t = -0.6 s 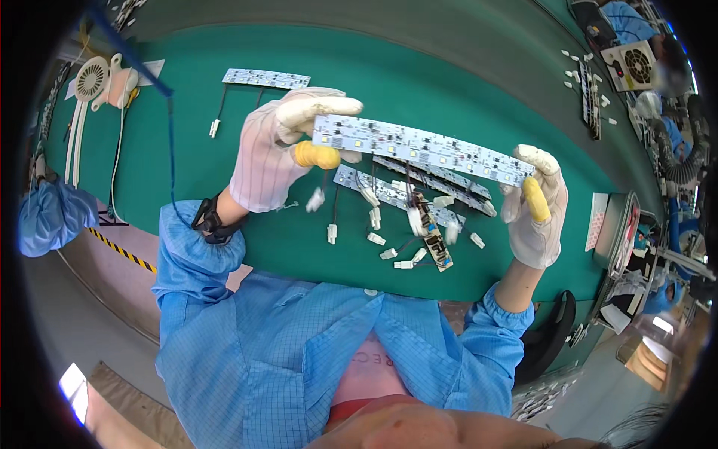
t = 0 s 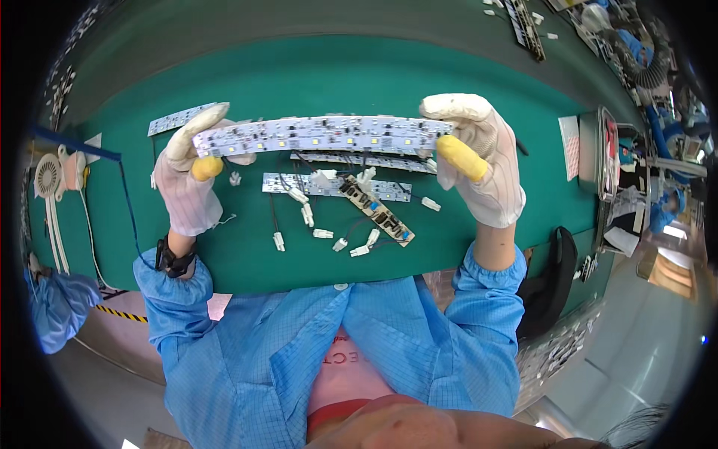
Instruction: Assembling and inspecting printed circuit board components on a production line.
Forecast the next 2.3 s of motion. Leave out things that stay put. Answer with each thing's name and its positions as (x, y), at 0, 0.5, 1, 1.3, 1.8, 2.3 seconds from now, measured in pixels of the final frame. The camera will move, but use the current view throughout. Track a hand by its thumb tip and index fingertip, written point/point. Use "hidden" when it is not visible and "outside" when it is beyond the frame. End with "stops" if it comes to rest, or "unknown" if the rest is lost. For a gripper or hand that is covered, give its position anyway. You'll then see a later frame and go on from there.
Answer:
long white LED circuit board with wires: (322, 134) (320, 130) (312, 128) (316, 135) (306, 120) (304, 122)
left hand: (221, 155)/(219, 105) (210, 129)/(223, 103) (216, 165)/(217, 109) (234, 193)/(236, 127) (214, 156)/(224, 106) (220, 130)/(218, 95)
right hand: (445, 138)/(431, 108) (447, 152)/(420, 110) (441, 132)/(427, 97) (444, 127)/(430, 96) (426, 121)/(420, 96) (437, 143)/(418, 102)

